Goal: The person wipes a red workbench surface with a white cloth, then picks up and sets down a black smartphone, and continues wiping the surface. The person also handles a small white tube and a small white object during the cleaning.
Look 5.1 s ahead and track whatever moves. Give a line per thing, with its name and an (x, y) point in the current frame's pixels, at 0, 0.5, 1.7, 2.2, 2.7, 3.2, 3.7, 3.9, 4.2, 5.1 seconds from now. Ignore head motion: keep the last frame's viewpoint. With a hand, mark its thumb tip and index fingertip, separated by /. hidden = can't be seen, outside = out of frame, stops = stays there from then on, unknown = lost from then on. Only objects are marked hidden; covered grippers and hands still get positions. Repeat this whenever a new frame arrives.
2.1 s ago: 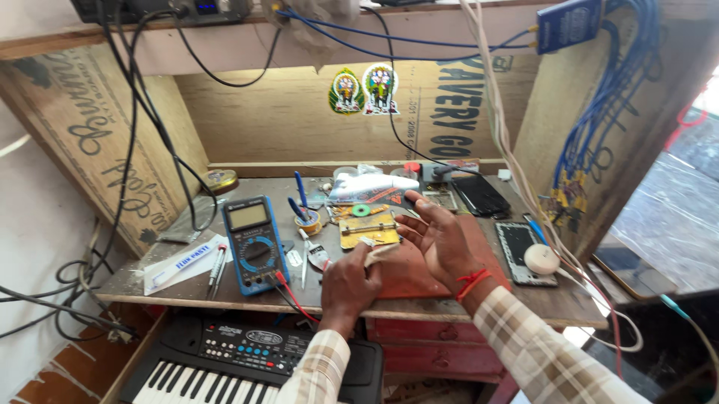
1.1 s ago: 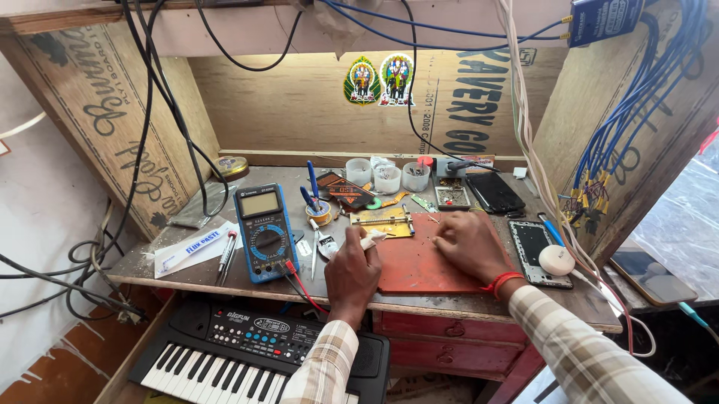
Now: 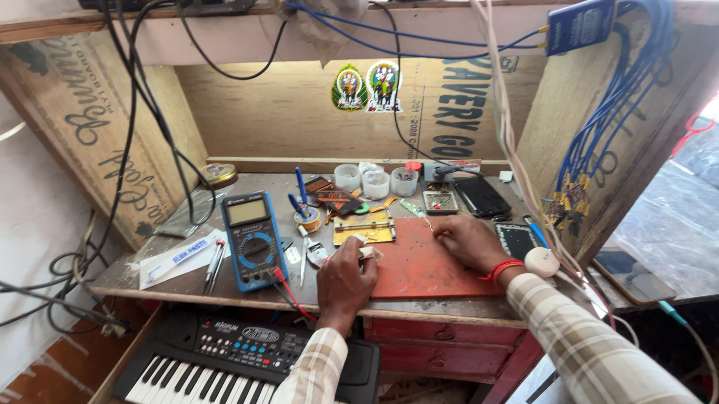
short thin white wire: (429, 226) (450, 231) (465, 237) (443, 257) (430, 232) (413, 261) (405, 246) (401, 268) (399, 285) (405, 274)
right hand: (440, 238)/(437, 235) (467, 236)/(460, 235) (478, 243)/(472, 239) (458, 248)/(452, 247) (442, 236)/(438, 235) (427, 251)/(423, 252) (423, 251)/(414, 252) (421, 265)/(416, 266) (421, 273)/(416, 273) (417, 267)/(402, 248)

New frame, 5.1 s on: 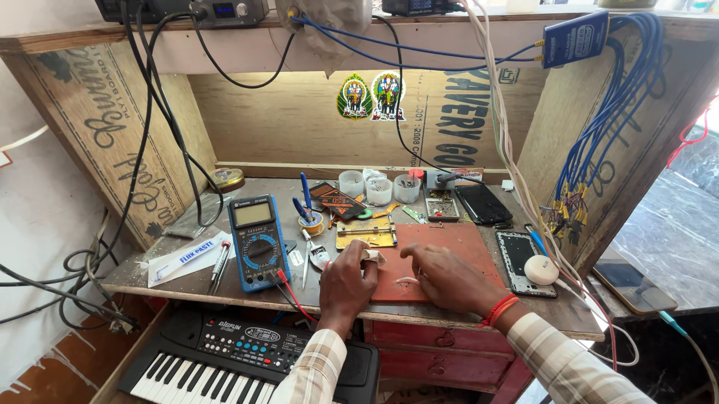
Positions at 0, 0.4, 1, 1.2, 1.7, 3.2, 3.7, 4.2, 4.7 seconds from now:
short thin white wire: (407, 281) (406, 286) (428, 281) (433, 278) hidden (461, 263) (424, 230) (408, 233) (408, 233)
right hand: (418, 274)/(404, 255) (415, 285)/(402, 268) (436, 279)/(425, 257) (442, 277)/(427, 260) (454, 302)/(434, 285) (460, 258)/(460, 246) (431, 235)/(429, 232) (430, 224)/(429, 214) (459, 265)/(459, 261)

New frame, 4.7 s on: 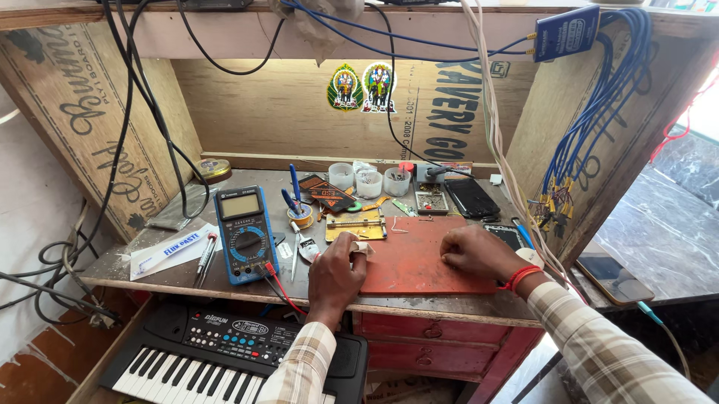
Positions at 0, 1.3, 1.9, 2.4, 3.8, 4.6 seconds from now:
right hand: (447, 258)/(447, 254) (467, 264)/(467, 264) (464, 267)/(471, 262) (474, 252)/(472, 250) (490, 252)/(484, 254) (480, 254)/(474, 250)

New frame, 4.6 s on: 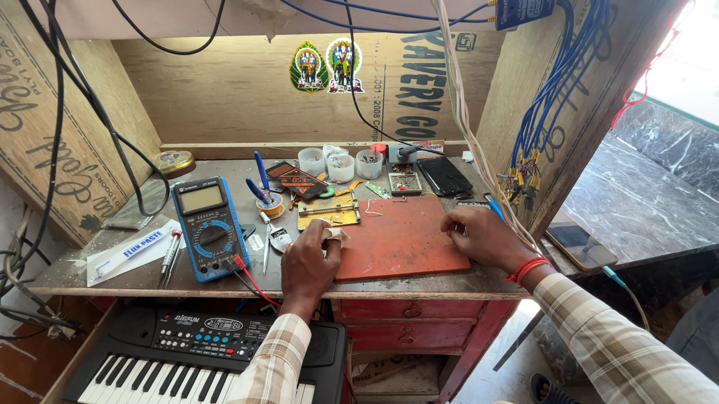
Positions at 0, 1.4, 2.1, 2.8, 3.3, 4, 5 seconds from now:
white cloth: (335, 236) (358, 260) (385, 253) (368, 251) (355, 249) (452, 254) (410, 232)
left hand: (335, 235)/(326, 231) (337, 226)/(330, 232) (337, 226)/(331, 231) (329, 227)/(325, 224) (300, 224)/(302, 219) (308, 225)/(309, 220) (314, 223)/(311, 219)
right hand: (452, 233)/(447, 229) (379, 266)/(375, 263) (406, 253)/(394, 245) (451, 199)/(453, 198) (366, 235)/(360, 238) (464, 250)/(465, 251) (423, 218)/(420, 219)

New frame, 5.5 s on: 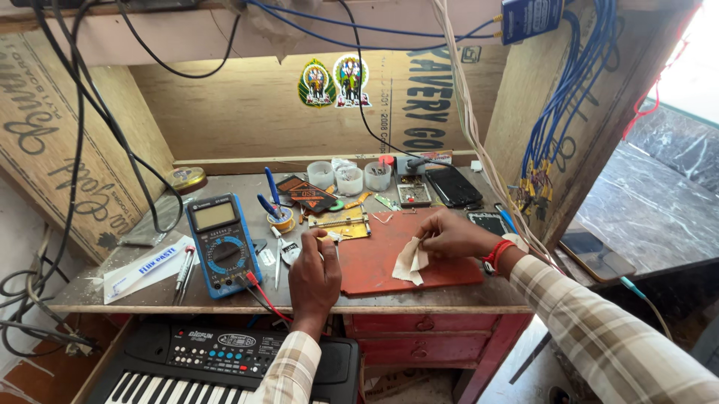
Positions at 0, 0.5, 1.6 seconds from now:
white cloth: (410, 261) (400, 216) (456, 179)
right hand: (419, 248)/(412, 250) (416, 202)/(411, 199) (458, 204)/(466, 175)

